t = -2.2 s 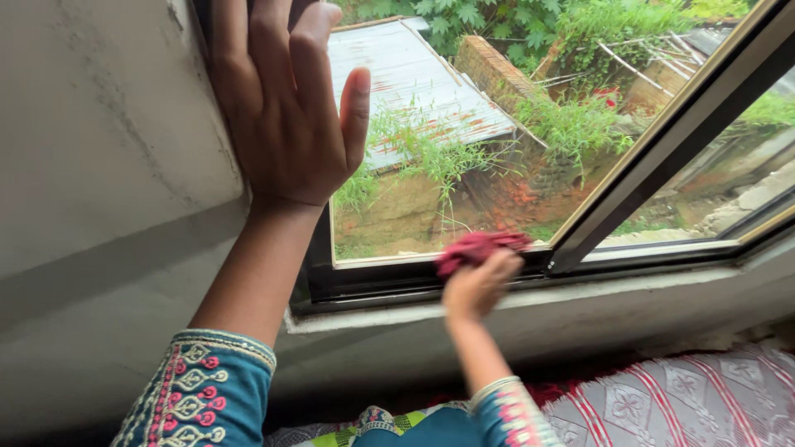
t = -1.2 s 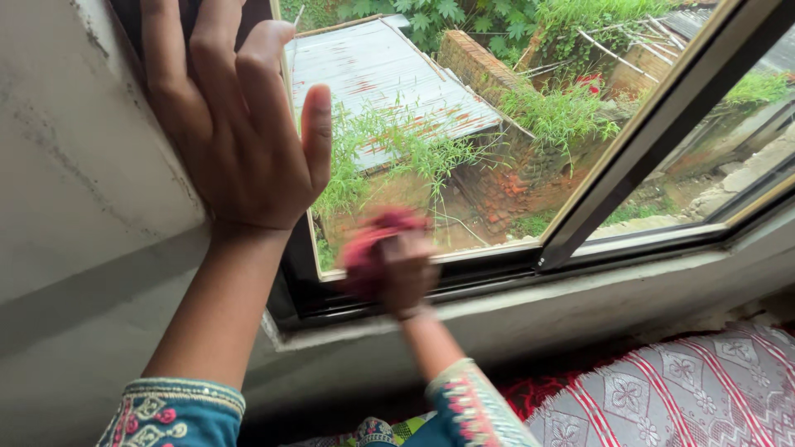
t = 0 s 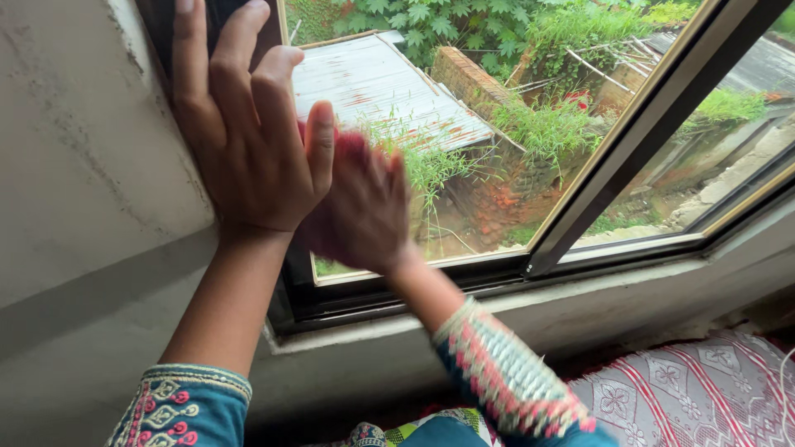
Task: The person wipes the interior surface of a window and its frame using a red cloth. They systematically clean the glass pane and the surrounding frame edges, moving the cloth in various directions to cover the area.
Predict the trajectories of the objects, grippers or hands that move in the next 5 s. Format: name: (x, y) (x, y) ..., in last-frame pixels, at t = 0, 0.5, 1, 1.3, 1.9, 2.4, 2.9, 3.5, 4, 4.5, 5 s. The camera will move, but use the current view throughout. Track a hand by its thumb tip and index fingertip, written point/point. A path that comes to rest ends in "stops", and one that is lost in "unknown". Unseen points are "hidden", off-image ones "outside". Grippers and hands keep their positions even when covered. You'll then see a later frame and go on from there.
red cloth: (335, 186) (448, 246) (543, 106) (444, 223) (548, 161) (633, 27) (573, 133) (528, 215) (628, 49) outside (529, 207)
left hand: (323, 96)/(286, 53) (318, 94)/(281, 55) (322, 94)/(290, 56) (321, 96)/(286, 58) (318, 88)/(289, 57) (316, 79)/(284, 47) (324, 171)/(310, 155) (369, 273)/(357, 245) (368, 278)/(357, 250) stops
right hand: (310, 210)/(323, 156) (453, 233)/(492, 215) (481, 120)/(538, 85) (437, 213)/(479, 187) (471, 94)/(494, 53) outside unknown

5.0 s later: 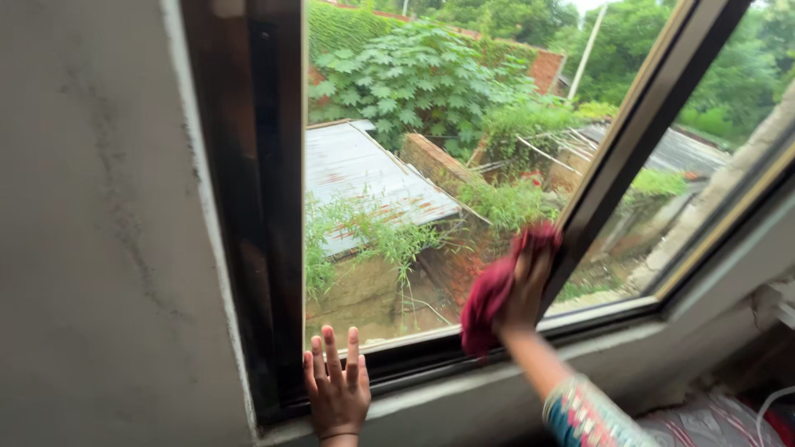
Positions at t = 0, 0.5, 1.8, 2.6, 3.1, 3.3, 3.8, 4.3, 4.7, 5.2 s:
red cloth: (503, 283) (598, 89) (576, 131) (542, 196) (622, 53) (580, 145) (495, 326) (674, 87) (577, 211) (562, 246)
left hand: (362, 358)/(354, 331) (364, 354)/(357, 330) (366, 357)/(357, 333) (364, 357)/(355, 334) (363, 362)/(354, 336) (363, 362)/(356, 337) (362, 370)/(352, 348) stops
right hand: (483, 276)/(523, 239) (574, 37)/outside (567, 114)/(613, 68) (543, 179)/(575, 130) outside (578, 115)/(618, 68) (474, 320)/(508, 289) (673, 64)/outside (594, 184)/(619, 160) (574, 219)/(582, 198)

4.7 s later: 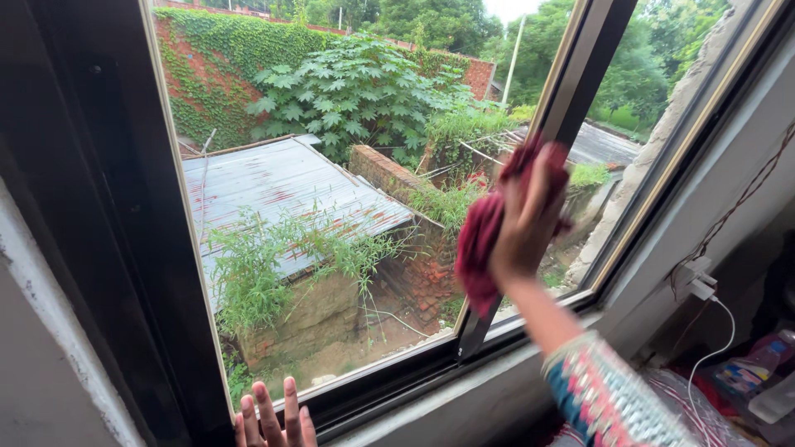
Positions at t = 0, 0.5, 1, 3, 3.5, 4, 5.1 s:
red cloth: (497, 223) (488, 258) hidden (502, 171) (477, 266) (516, 115) (511, 140)
left hand: (303, 410)/(290, 386) (302, 406)/(289, 384) (301, 404)/(285, 381) (262, 166)/(230, 104) (284, 187)/(243, 112) (280, 184)/(237, 110) (277, 179)/(236, 108)
right hand: (509, 197)/(529, 172) (496, 231)/(501, 209) unknown

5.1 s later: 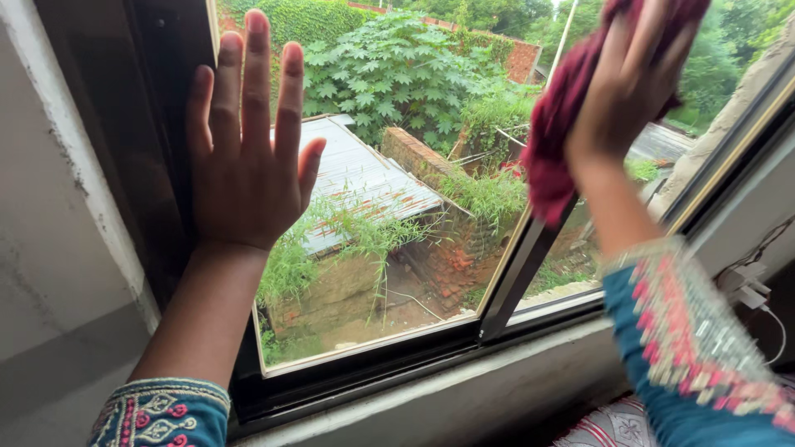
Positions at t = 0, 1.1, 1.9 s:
red cloth: (578, 106) hidden (439, 358)
left hand: (327, 133)/(290, 53) (322, 138)/(289, 64) (301, 160)/(272, 104)

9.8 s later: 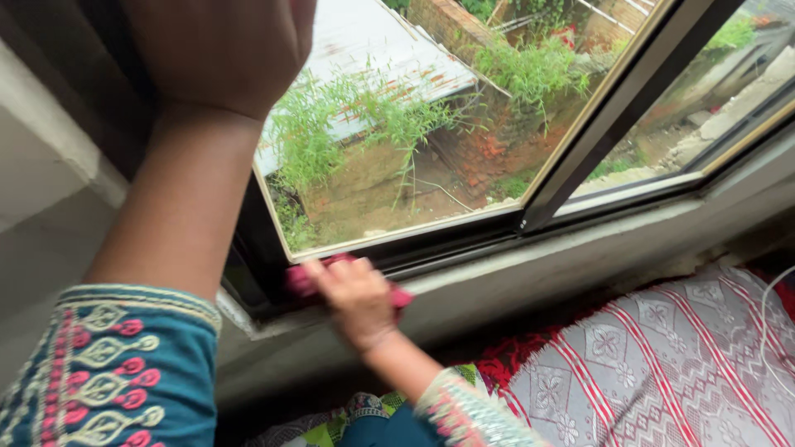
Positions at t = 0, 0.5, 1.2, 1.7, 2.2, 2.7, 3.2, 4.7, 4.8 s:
red cloth: (333, 278) (462, 265) (556, 225) (642, 195) (662, 191) (602, 211) (658, 187) (641, 193) (668, 188)
right hand: (338, 284)/(315, 259) (467, 272)/(464, 257) (556, 228)/(584, 219) (643, 198)/(670, 194) (668, 188)/(694, 179) (607, 211)/(636, 200) (662, 188)/(674, 184) (646, 192)/(655, 192) (672, 180)/(680, 182)

